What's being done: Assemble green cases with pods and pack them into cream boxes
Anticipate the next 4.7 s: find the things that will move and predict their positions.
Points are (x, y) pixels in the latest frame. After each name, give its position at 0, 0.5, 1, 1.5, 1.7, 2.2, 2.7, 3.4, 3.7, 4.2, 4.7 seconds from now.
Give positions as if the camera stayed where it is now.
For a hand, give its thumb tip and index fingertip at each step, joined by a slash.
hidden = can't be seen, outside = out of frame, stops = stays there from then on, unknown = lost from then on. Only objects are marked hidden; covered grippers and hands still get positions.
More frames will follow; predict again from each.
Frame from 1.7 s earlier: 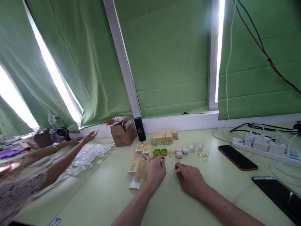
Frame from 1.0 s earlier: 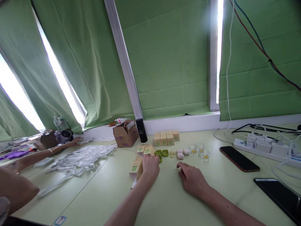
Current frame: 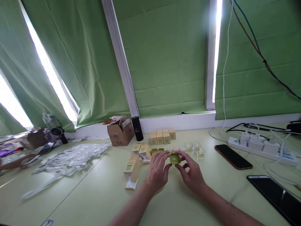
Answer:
green plastic case lid: (175, 159) (172, 156) (175, 159) (175, 159) (175, 160) (167, 157) (163, 155) (163, 155) (164, 155) (167, 157) (171, 161)
left hand: (168, 164)/(172, 156) (167, 159)/(168, 155) (170, 161)/(171, 166) (169, 163)/(169, 154) (172, 166)/(173, 154) (168, 164)/(166, 153) (165, 161)/(160, 152) (165, 162)/(161, 152) (166, 162)/(161, 152) (168, 165)/(164, 153) (172, 168)/(169, 156)
right hand: (178, 163)/(176, 153) (177, 165)/(177, 153) (176, 165)/(176, 155) (178, 164)/(177, 156) (177, 165)/(177, 156) (179, 162)/(176, 157) (174, 163)/(168, 159) (173, 163)/(168, 162) (177, 164)/(173, 166) (178, 161)/(174, 159) (178, 163)/(176, 159)

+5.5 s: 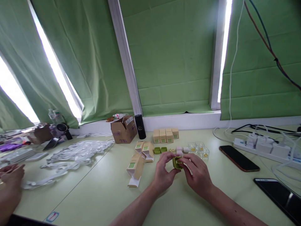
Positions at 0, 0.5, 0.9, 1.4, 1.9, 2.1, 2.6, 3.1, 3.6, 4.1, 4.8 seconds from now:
left hand: (179, 170)/(176, 158) (179, 170)/(178, 159) (180, 171)/(179, 159) (180, 172)/(180, 160) (178, 169)/(179, 158) (177, 167)/(176, 155) (180, 169)/(177, 157) (182, 171)/(178, 159) (183, 171)/(179, 159) (180, 168)/(177, 153) (173, 161)/(174, 163)
right hand: (184, 164)/(179, 161) (184, 163)/(179, 163) (183, 164)/(180, 165) (183, 164)/(180, 167) (185, 166)/(178, 162) (186, 166)/(179, 157) (185, 164)/(179, 160) (184, 164)/(178, 163) (184, 164)/(178, 163) (184, 166)/(178, 154) (183, 165)/(179, 156)

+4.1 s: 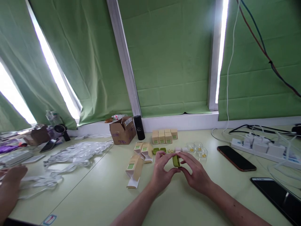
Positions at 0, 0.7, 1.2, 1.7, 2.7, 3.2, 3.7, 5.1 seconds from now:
left hand: (179, 169)/(175, 154) (172, 161)/(173, 163) (173, 161)/(172, 163) (172, 160)/(172, 163) (171, 159)/(170, 163) (169, 161)/(168, 154) (174, 165)/(175, 156) (175, 165)/(175, 155)
right hand: (182, 166)/(176, 155) (181, 165)/(178, 157) (181, 165)/(178, 157) (181, 165)/(178, 157) (181, 164)/(179, 156) (183, 164)/(179, 154) (184, 166)/(178, 160) (184, 166)/(175, 161)

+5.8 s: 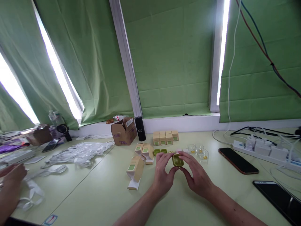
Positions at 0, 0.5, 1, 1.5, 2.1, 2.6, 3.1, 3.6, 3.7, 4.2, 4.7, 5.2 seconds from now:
green plastic case lid: (178, 161) (175, 160) (176, 162) (179, 163) (173, 156) (169, 154) (168, 154) (166, 153) (167, 154) (169, 155) (172, 157) (172, 158)
small yellow ring pull: hidden (171, 161) (177, 162) (178, 164) (170, 155) hidden hidden hidden hidden hidden hidden (167, 159)
left hand: (175, 166)/(175, 154) (173, 158)/(172, 162) (170, 158)/(172, 165) (176, 170)/(177, 156) (172, 160)/(168, 151) (168, 158)/(166, 150) (167, 158)/(166, 149) (165, 156)/(164, 149) (165, 156)/(164, 149) (167, 155)/(166, 149) (168, 156)/(169, 153) (171, 157)/(172, 155)
right hand: (184, 167)/(178, 158) (184, 168)/(178, 156) (182, 167)/(178, 156) (182, 164)/(179, 156) (187, 158)/(185, 153) (185, 158)/(179, 154) (181, 156)/(177, 154) (185, 154)/(182, 152) (185, 154)/(183, 151) (181, 157)/(179, 150) (180, 157)/(179, 152) (179, 158)/(178, 155)

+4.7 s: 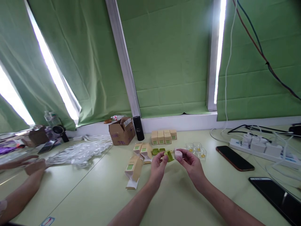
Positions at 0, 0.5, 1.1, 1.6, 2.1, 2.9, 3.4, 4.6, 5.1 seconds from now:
white cylindrical pod: (178, 154) (177, 156) (177, 157) (177, 158) (177, 158) (173, 158) (175, 161) stops
left hand: (167, 155)/(167, 153) (170, 156)/(170, 154) (172, 159)/(171, 156) (174, 161)/(170, 160) (171, 157)/(172, 160) (170, 160)/(169, 150) (174, 160)/(174, 155) stops
right hand: (177, 157)/(177, 151) (177, 158)/(176, 154) (176, 157)/(174, 157) (176, 157)/(174, 157) (176, 158)/(174, 155) (174, 161)/(176, 157) (177, 164)/(171, 157) stops

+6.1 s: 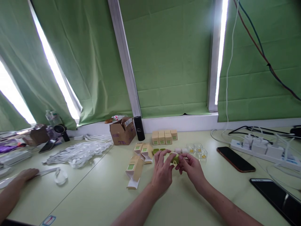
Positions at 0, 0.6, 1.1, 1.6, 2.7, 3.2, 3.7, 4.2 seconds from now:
green plastic case lid: (174, 159) (173, 158) (167, 153) (166, 153) (164, 151) (165, 152) (169, 155) (171, 155)
small yellow ring pull: hidden (171, 159) (163, 152) (162, 152) (160, 151) (162, 151) (165, 152) (166, 153)
white cylindrical pod: hidden hidden hidden hidden (168, 154) (169, 155) (172, 158) (174, 158)
clear cover with yellow print: (203, 156) (203, 156) (201, 154) (181, 161) (178, 164) (178, 158) (176, 159) (175, 159)
left hand: (168, 165)/(175, 155) (173, 163)/(171, 153) (169, 156)/(166, 153) (168, 155)/(165, 152) (166, 153)/(166, 152) (167, 152)/(168, 155) (170, 155)/(170, 158) (172, 157)/(170, 159)
right hand: (179, 156)/(178, 158) (181, 156)/(178, 159) (205, 155)/(201, 152) (186, 167)/(183, 167) (181, 172)/(174, 159) (179, 159)/(178, 153) (177, 161)/(178, 154) (177, 161)/(178, 154)

